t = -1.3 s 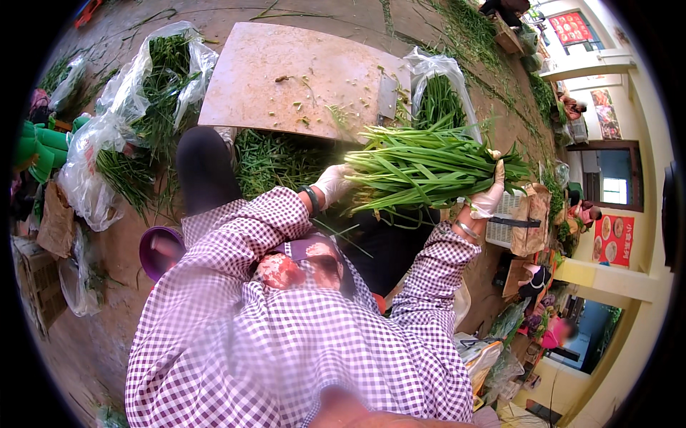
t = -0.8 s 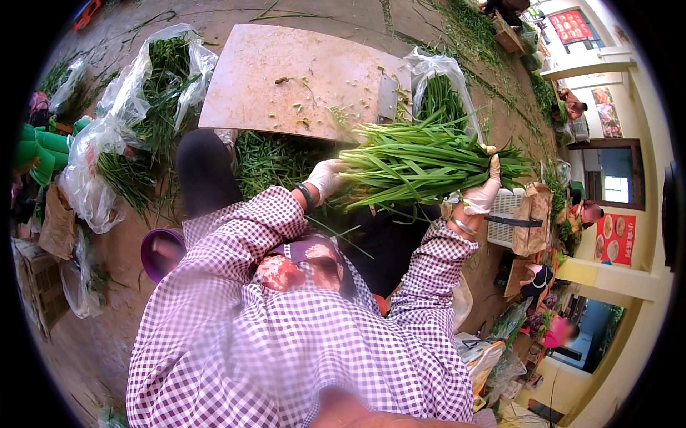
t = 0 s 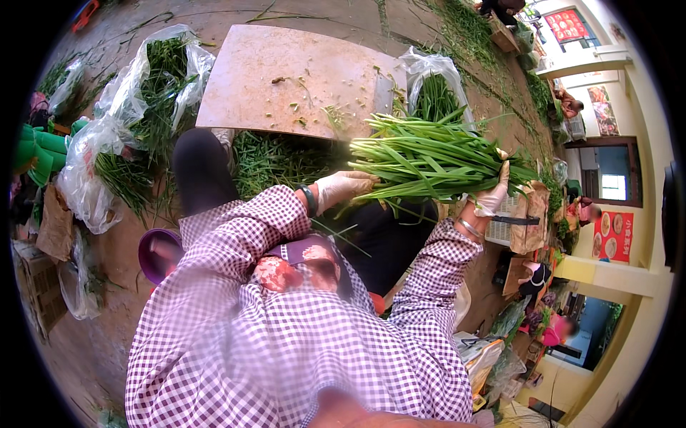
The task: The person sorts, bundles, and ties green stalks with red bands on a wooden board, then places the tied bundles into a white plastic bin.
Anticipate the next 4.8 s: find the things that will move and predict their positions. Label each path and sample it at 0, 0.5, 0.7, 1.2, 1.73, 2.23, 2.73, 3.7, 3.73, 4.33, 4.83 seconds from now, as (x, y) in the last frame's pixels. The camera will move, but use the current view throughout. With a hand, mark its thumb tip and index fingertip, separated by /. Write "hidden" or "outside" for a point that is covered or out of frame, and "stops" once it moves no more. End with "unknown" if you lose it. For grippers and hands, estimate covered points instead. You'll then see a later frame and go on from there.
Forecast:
bunch of green stalks: (434, 159) (437, 160) (444, 157) (436, 156) (435, 158) (425, 157) (442, 166) (423, 181) (424, 182) (426, 184) (434, 180)
left hand: (371, 182)/(380, 179) (356, 175)/(357, 179) (339, 187)/(336, 189) (366, 191)/(369, 177) (350, 187)/(350, 189) (372, 187)/(380, 190) (343, 172)/(346, 176) (355, 176)/(384, 163) (357, 178)/(384, 164) (364, 173)/(379, 165) (332, 163)/(334, 167)
right hand: (508, 163)/(505, 155) (507, 163)/(504, 154) (516, 165)/(512, 156) (504, 159)/(499, 151) (503, 159)/(498, 151) (495, 159)/(491, 151) (513, 170)/(511, 162) (497, 177)/(493, 169) (499, 178)/(496, 171) (501, 180)/(501, 173) (513, 183)/(509, 178)

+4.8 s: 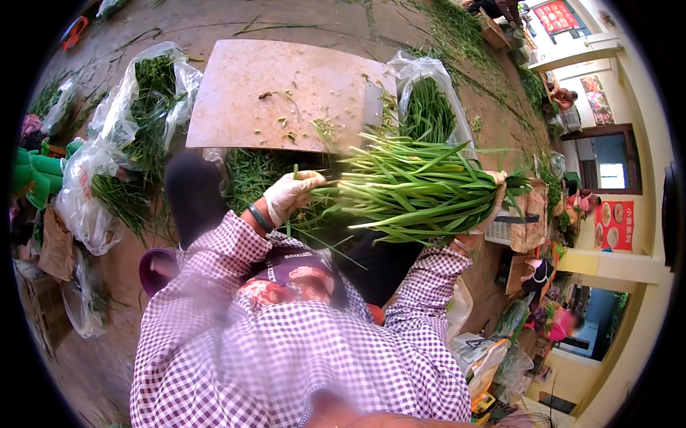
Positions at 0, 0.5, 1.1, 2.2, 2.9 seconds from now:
left hand: (321, 178)/(324, 182) (342, 175)/(343, 162) (348, 175)/(355, 166) (329, 185)/(336, 187) (355, 176)/(360, 179)
right hand: (509, 187)/(505, 182) (504, 185)/(498, 183) (503, 182)/(496, 180) (504, 190)/(501, 185) (490, 179)/(487, 173)

